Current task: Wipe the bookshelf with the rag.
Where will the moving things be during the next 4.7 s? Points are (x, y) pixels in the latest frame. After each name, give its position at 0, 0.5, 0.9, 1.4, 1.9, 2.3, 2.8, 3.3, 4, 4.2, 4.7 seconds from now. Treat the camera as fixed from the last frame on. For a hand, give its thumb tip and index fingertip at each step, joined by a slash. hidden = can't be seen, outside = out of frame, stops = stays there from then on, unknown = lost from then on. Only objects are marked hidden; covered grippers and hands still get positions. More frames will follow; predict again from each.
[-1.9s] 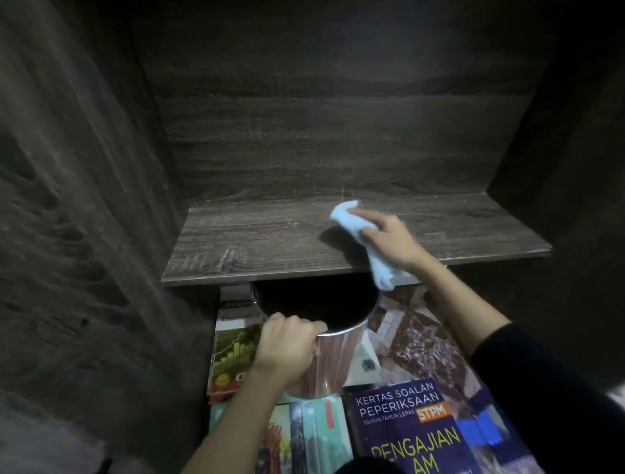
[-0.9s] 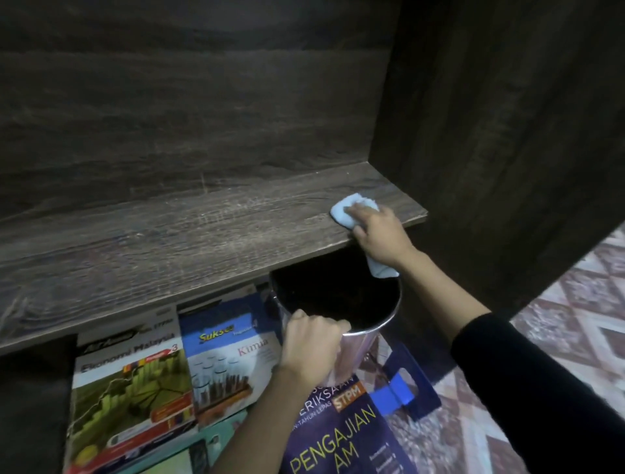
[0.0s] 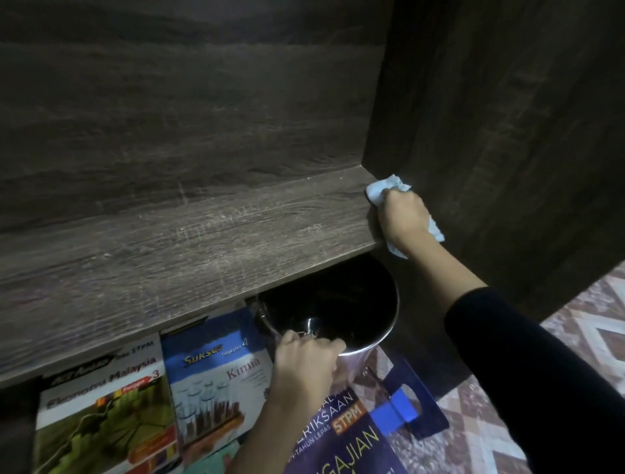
light blue rag: (400, 210) (373, 182) (358, 187) (333, 193) (334, 200) (359, 189) (342, 190) (307, 209) (322, 255) (339, 263) (382, 228)
shiny metal waste bin: (330, 318) (322, 321) (317, 319) (319, 320) (321, 320) (318, 320) (317, 320) (315, 323) (319, 322) (316, 324) (329, 316)
left hand: (337, 349)/(342, 337) (332, 387)/(329, 373) (311, 397)/(312, 378) (321, 394)/(316, 376) (320, 384)/(322, 375) (320, 384)/(323, 372) (313, 383)/(317, 376) (307, 375)/(316, 383) (314, 343)/(326, 338) (315, 404)/(318, 379) (324, 346)/(339, 341)
right hand: (390, 203)/(389, 202) (363, 180)/(364, 169) (346, 172)/(352, 169) (312, 182)/(315, 180) (303, 175)/(310, 174) (337, 160)/(329, 159) (326, 173)/(330, 172) (288, 204)/(271, 194) (321, 257)/(285, 256) (335, 262)/(300, 262) (364, 221)/(363, 203)

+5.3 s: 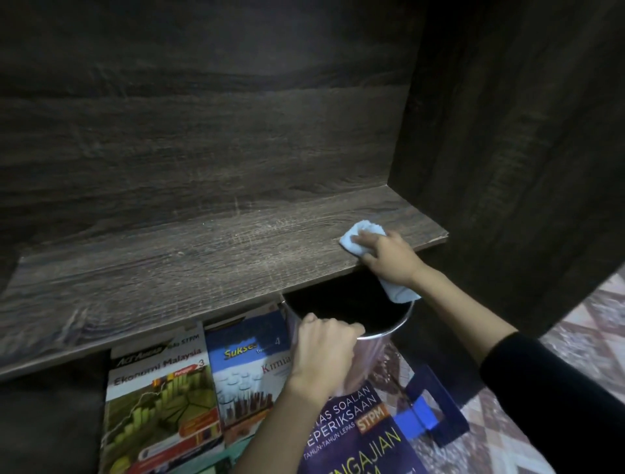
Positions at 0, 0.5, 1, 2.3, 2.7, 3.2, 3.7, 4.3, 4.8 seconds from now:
light blue rag: (378, 259) (343, 262) (298, 227) (236, 246) (273, 276) (295, 247) (274, 288) (324, 334) (386, 337)
shiny metal waste bin: (350, 323) (313, 336) (267, 346) (255, 353) (274, 348) (271, 347) (265, 356) (288, 351) (350, 333)
left hand: (345, 336)/(359, 329) (310, 343)/(314, 337) (260, 386)/(265, 380) (255, 344)/(273, 325) (265, 350)/(273, 338) (265, 347)/(273, 338) (269, 351)/(273, 343) (290, 359)/(294, 356) (350, 346)/(352, 345)
right hand: (362, 252)/(352, 231) (329, 246)/(304, 236) (282, 217)/(290, 212) (204, 225)/(215, 223) (244, 265)/(229, 268) (273, 243)/(264, 220) (260, 296)/(234, 282) (308, 336)/(312, 316) (384, 350)/(370, 313)

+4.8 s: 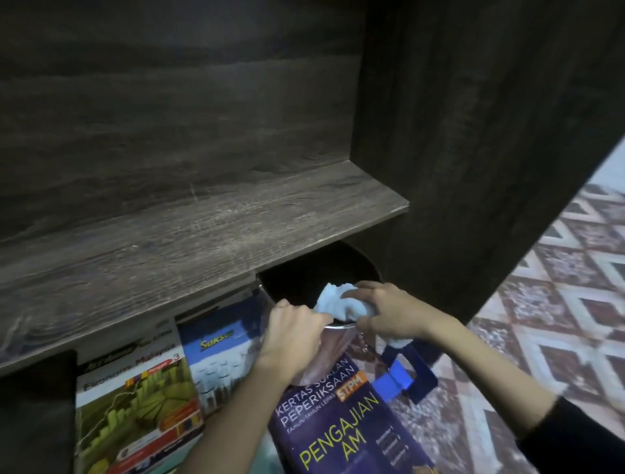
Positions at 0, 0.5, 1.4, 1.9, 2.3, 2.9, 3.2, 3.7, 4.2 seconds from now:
light blue rag: (355, 308) (362, 269) (371, 281) (370, 279) (391, 264) (374, 176) (365, 178) stops
shiny metal waste bin: (320, 308) (337, 286) (338, 291) stops
left hand: (320, 320)/(323, 319) (347, 295)/(346, 290) (358, 314)/(361, 307) (357, 271)/(357, 281) (388, 261)/(381, 242) (363, 173)/(341, 164) (360, 181)/(358, 170) (352, 171)/(348, 167) (341, 172)/(343, 167)
right hand: (353, 320)/(339, 287) (367, 283)/(374, 264) (369, 296)/(379, 271) (374, 296)/(379, 275) (392, 308)/(396, 265) (400, 217)/(389, 200) (384, 208)/(374, 198) (369, 193)/(361, 179) (371, 199)/(366, 185)

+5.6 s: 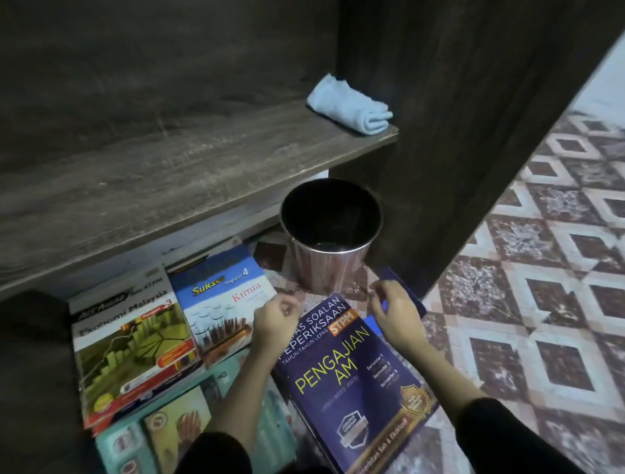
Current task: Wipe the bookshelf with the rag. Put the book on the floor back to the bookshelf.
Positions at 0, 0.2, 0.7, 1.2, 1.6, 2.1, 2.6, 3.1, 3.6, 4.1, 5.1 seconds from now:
stack of books with purple and black covers: (353, 381) (350, 379) (347, 382) (349, 380) (351, 379) (352, 379) (358, 381) (355, 380) (357, 376) (366, 366) (237, 197)
left hand: (295, 305)/(297, 306) (283, 349)/(280, 353) (291, 360)/(279, 367) (296, 356)/(286, 364) (302, 356)/(290, 364) (308, 355)/(294, 363) (311, 357)/(293, 356) (308, 362)/(293, 363) (304, 351)/(290, 357) (317, 327)/(300, 338) (188, 204)/(216, 222)
right hand: (373, 295)/(374, 295) (358, 317)/(368, 307) (349, 338)/(363, 336) (353, 336)/(367, 325) (354, 336)/(365, 336) (356, 338)/(368, 335) (352, 338)/(361, 339) (348, 344)/(355, 335) (349, 344)/(355, 329) (368, 342)/(375, 319) (281, 102)/(299, 98)

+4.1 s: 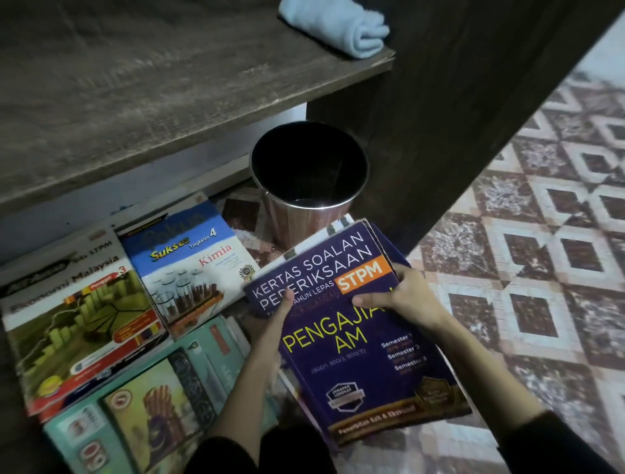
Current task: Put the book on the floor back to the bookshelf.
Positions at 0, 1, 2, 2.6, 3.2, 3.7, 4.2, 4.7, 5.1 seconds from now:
stack of books with purple and black covers: (352, 330) (217, 106) (126, 140) (81, 113) outside outside (342, 141) (277, 174) (273, 190)
pink book: hidden hidden hidden hidden outside outside (223, 65) (196, 85) (202, 89)
left hand: (297, 291)/(278, 302) (73, 111)/(152, 160) (44, 135)/(79, 158) (25, 121)/(48, 148) outside outside (168, 78)/(70, 99) (144, 127)/(80, 112) (141, 123)/(73, 106)
right hand: (355, 306)/(362, 280) outside (131, 51)/outside (179, 186)/(111, 95) outside outside (315, 60)/(327, 84) (263, 114)/(281, 149) (292, 115)/(364, 150)

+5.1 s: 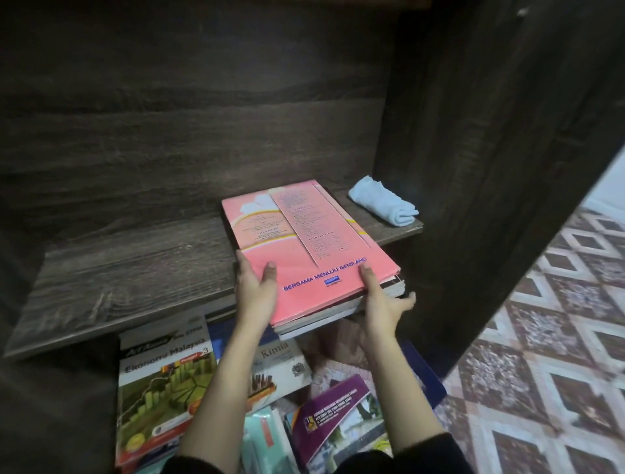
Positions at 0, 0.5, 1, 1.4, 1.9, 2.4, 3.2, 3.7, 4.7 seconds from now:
pink book: (305, 246) (306, 244) (308, 243) (308, 244) (308, 244) (300, 243) (106, 197) outside outside
left hand: (269, 262)/(235, 249) (272, 260)/(239, 245) (277, 261)/(242, 247) (276, 255)/(253, 252) (273, 255)/(264, 249) (250, 261)/(251, 250) (133, 64)/(74, 22) outside outside
right hand: (355, 266)/(400, 287) (367, 256)/(402, 245) (364, 249)/(373, 253) (342, 230)/(367, 242) (342, 230)/(368, 233) (332, 242)/(335, 240) (157, 247)/(174, 248) outside/(0, 304) (14, 348)/outside

